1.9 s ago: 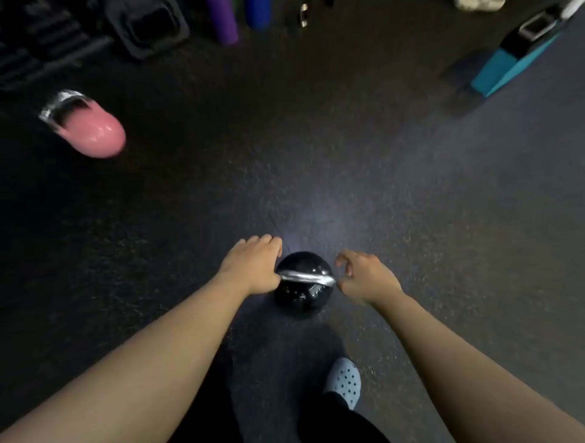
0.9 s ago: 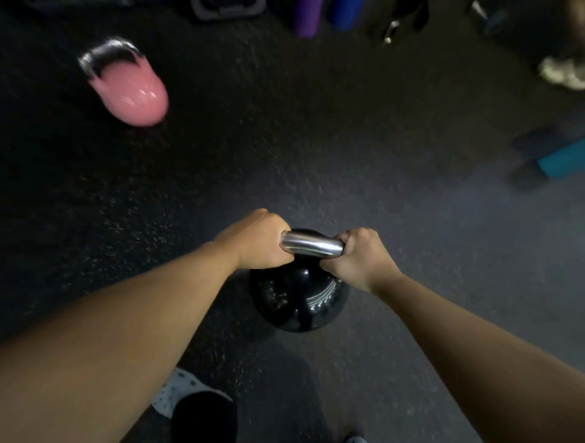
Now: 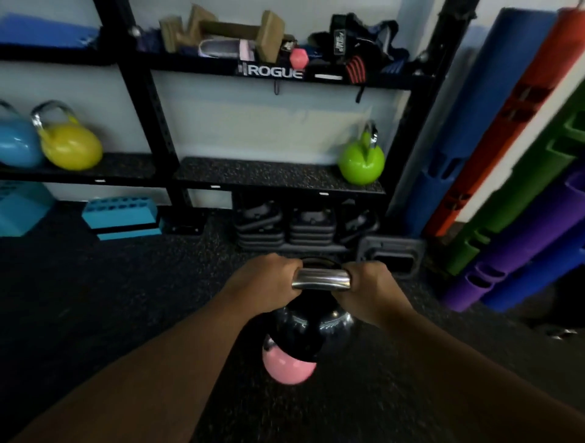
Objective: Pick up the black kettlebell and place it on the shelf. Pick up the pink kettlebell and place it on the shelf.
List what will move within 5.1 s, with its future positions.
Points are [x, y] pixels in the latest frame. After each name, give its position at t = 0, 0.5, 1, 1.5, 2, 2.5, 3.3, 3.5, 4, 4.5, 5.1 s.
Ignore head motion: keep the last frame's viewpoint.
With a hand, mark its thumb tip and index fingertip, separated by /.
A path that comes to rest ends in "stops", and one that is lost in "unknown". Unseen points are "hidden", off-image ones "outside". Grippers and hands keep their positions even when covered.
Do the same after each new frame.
black kettlebell: [313, 316] [273, 190] [299, 164] [304, 155] stops
pink kettlebell: [288, 364] hidden hidden hidden hidden hidden [289, 337] [289, 341] [283, 297] [262, 201] [212, 136]
left hand: [296, 276]/[291, 276] [265, 161]/[264, 157] [289, 137]/[289, 134] [298, 130]/[298, 127] [299, 132]/[297, 125] [287, 155]/[286, 134] [270, 330]/[271, 325] [278, 348]/[276, 341] [277, 281]/[271, 276] [257, 190]/[252, 191] [208, 129]/[205, 127]
right hand: [333, 277]/[336, 279] [287, 166]/[288, 165] [308, 140]/[310, 138] [313, 132]/[317, 132] [311, 131]/[315, 127] [305, 144]/[305, 131] [307, 328]/[297, 322] [304, 340]/[304, 336] [292, 281]/[293, 281] [268, 189]/[273, 192] [221, 131]/[221, 130]

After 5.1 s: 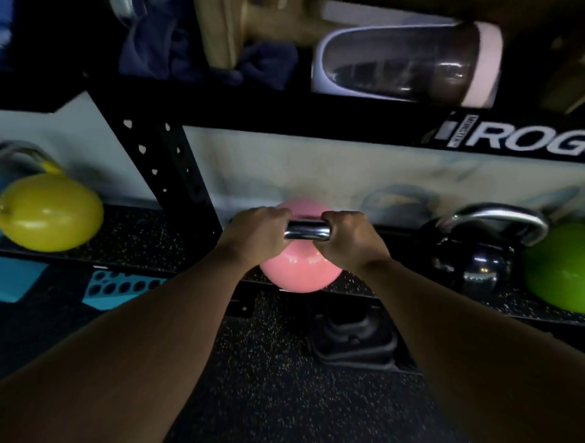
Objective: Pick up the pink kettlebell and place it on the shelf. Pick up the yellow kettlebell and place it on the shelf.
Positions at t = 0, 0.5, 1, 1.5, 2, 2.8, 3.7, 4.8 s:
pink kettlebell: [302, 251] [294, 240] [294, 231] [291, 226] stops
yellow kettlebell: hidden hidden hidden hidden hidden outside outside [88, 226]
left hand: [291, 232]/[284, 224] [276, 202]/[273, 192] [278, 188]/[277, 173] [163, 271]/[164, 238] outside outside outside [44, 199]/[50, 193]
right hand: [320, 237]/[318, 230] [309, 205]/[311, 195] [310, 191]/[314, 176] [210, 230]/[201, 212] outside outside outside [71, 202]/[75, 199]

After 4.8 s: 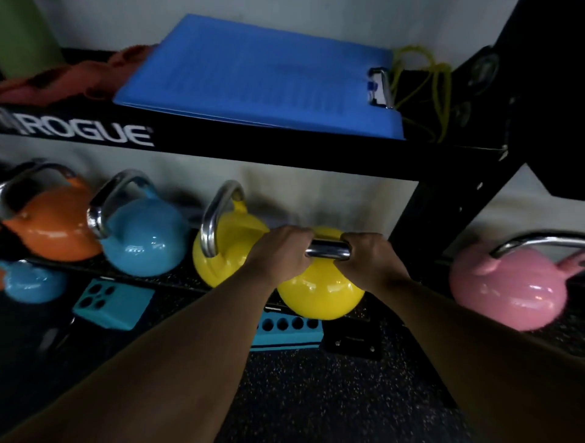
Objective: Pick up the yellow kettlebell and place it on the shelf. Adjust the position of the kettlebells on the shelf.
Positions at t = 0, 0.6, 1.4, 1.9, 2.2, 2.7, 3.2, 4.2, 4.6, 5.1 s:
yellow kettlebell: [320, 277] [326, 265] [331, 268] stops
left hand: [310, 253]/[308, 245] [316, 222]/[316, 206] [355, 263]/[371, 240] outside outside outside outside outside outside outside
right hand: [341, 257]/[338, 253] [349, 228]/[351, 217] [401, 264]/[392, 246] outside outside outside outside outside outside outside

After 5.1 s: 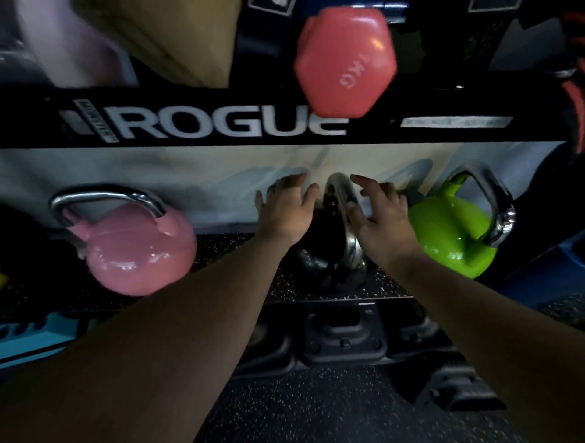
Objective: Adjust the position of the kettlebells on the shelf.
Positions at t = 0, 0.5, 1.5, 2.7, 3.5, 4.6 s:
pink kettlebell: [138, 247] [138, 247] [133, 257] [124, 253] [105, 257] outside
left hand: [309, 185]/[298, 175] [72, 192]/[34, 210] [104, 167]/[139, 180] [115, 167]/[136, 178] [98, 181]/[115, 180] outside
right hand: [346, 209]/[347, 181] [147, 214]/[167, 188] [107, 198]/[107, 191] [94, 205]/[118, 191] [95, 209]/[117, 194] outside

